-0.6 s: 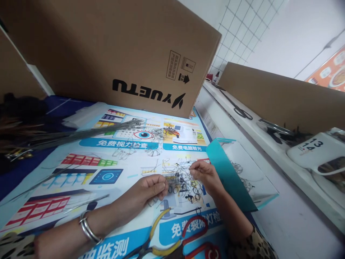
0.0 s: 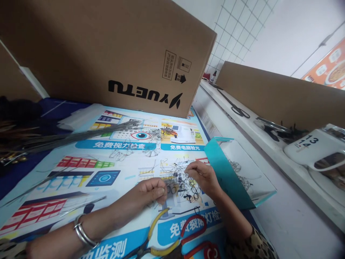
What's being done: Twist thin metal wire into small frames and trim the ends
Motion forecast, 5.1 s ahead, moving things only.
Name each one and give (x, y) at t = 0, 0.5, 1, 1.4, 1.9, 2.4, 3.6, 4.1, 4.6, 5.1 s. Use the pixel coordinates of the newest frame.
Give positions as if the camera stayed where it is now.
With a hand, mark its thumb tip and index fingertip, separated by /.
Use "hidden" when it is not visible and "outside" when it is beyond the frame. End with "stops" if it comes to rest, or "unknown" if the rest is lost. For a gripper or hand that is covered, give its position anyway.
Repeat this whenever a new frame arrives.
left hand: (166, 188)/(165, 197) (167, 193)/(167, 199) (166, 187)/(165, 194) (166, 187)/(164, 195) (165, 187)/(164, 195) (165, 187)/(163, 195) (164, 186)/(162, 194) (166, 189)/(165, 196) (168, 195)/(167, 203) (167, 199)/(165, 207)
right hand: (190, 171)/(187, 173) (178, 181)/(174, 181) (181, 179)/(179, 180) (179, 178)/(179, 181) (175, 187)/(177, 185) (177, 182)/(177, 185) (179, 185)/(179, 185) (182, 185)/(182, 185) (174, 192)/(174, 191) (174, 194)/(174, 193)

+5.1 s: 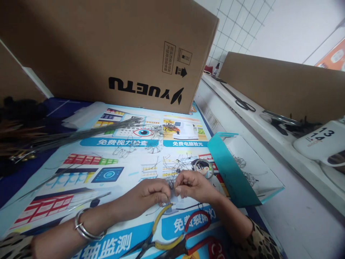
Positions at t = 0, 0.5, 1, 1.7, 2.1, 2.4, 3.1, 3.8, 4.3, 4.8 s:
small twisted wire frame: (172, 186) (173, 186) (172, 186) (171, 189) (171, 189) (172, 189) (171, 190) (174, 206) (174, 189) (174, 185)
left hand: (170, 195)/(168, 204) (171, 192)/(166, 203) (169, 190)/(165, 201) (168, 195)/(162, 206) (169, 196)/(165, 205) (170, 198)/(167, 206) (168, 191)/(167, 199) (172, 216)/(169, 229) (169, 196)/(169, 205) (168, 193)/(167, 199)
right hand: (176, 190)/(177, 189) (178, 190)/(179, 190) (178, 193)/(177, 191) (180, 193)/(176, 201) (181, 192)/(175, 200) (179, 194)/(177, 201) (175, 193)/(176, 187) (180, 216)/(180, 218) (267, 174)/(265, 171) (206, 185)/(202, 188)

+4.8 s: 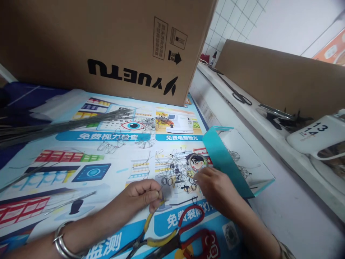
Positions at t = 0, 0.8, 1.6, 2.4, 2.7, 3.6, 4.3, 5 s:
small twisted wire frame: (167, 183) (166, 181) (167, 182) (172, 190) (171, 193) (167, 186) (159, 191) (159, 188)
left hand: (160, 191)/(159, 198) (159, 186)/(159, 192) (159, 188)/(160, 193) (166, 203)/(170, 208) (166, 213)/(170, 222) (160, 193)/(165, 199) (153, 187)/(161, 187) (157, 180)/(158, 186)
right hand: (201, 181)/(196, 185) (186, 174)/(186, 177) (183, 182)/(180, 179) (172, 187)/(170, 187) (172, 188)/(173, 189) (170, 187)/(172, 188) (160, 204)/(162, 210) (164, 199)/(165, 206)

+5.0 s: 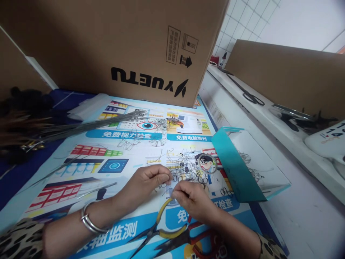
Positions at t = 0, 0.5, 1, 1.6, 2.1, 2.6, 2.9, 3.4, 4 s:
left hand: (169, 175)/(170, 181) (168, 172)/(169, 178) (168, 174)/(169, 180) (167, 170)/(168, 177) (166, 169)/(165, 177) (166, 167)/(165, 175) (167, 169)/(166, 177) (169, 172)/(168, 180) (166, 169)/(165, 177)
right hand: (175, 194)/(177, 200) (173, 202)/(168, 191) (175, 195)/(172, 198) (174, 197)/(174, 187) (179, 197)/(175, 197) (179, 190)/(176, 192) (173, 194)/(175, 186) (175, 193)/(174, 195) (185, 191)/(183, 196)

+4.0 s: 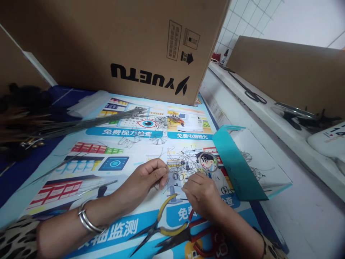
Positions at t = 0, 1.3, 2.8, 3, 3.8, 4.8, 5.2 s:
small twisted wire frame: (171, 178) (174, 182) (167, 179) (163, 180) (157, 182) (170, 187) (174, 185)
red-handled scissors: (192, 232) (192, 232) (192, 232) (192, 232) (197, 241) (194, 208) (198, 228)
left hand: (167, 167)/(166, 176) (167, 174)/(169, 184) (166, 166)/(167, 172) (165, 164)/(165, 172) (158, 161)/(159, 169) (167, 178)/(168, 187) (172, 186)/(170, 196)
right hand: (186, 189)/(185, 194) (179, 183)/(180, 187) (185, 188)/(182, 180) (201, 224)/(194, 214) (212, 248)/(191, 225) (205, 222)/(196, 207) (182, 190)/(176, 186)

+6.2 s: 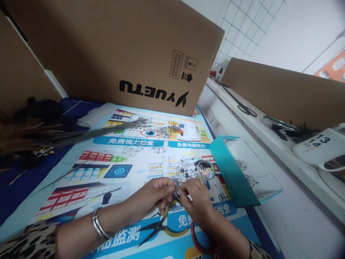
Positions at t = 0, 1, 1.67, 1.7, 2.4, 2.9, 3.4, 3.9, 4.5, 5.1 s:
small twisted wire frame: (176, 186) (175, 185) (176, 186) (176, 186) (178, 189) (178, 193) (178, 187) (179, 190) stops
left hand: (177, 187)/(175, 195) (178, 188)/(171, 198) (180, 192)/(174, 203) (180, 193)/(174, 203) (179, 198)/(179, 207) (179, 204)/(174, 214) (178, 196)/(176, 206) (177, 199)/(176, 208) (180, 199)/(178, 208) (181, 196)/(181, 204)
right hand: (183, 190)/(181, 193) (179, 191)/(175, 187) (183, 188)/(179, 192) (183, 188)/(180, 192) (184, 186)/(181, 192) (181, 196)/(183, 196) (183, 190)/(182, 192) (185, 194)/(180, 193) (187, 188)/(188, 192) (187, 187)/(189, 191)

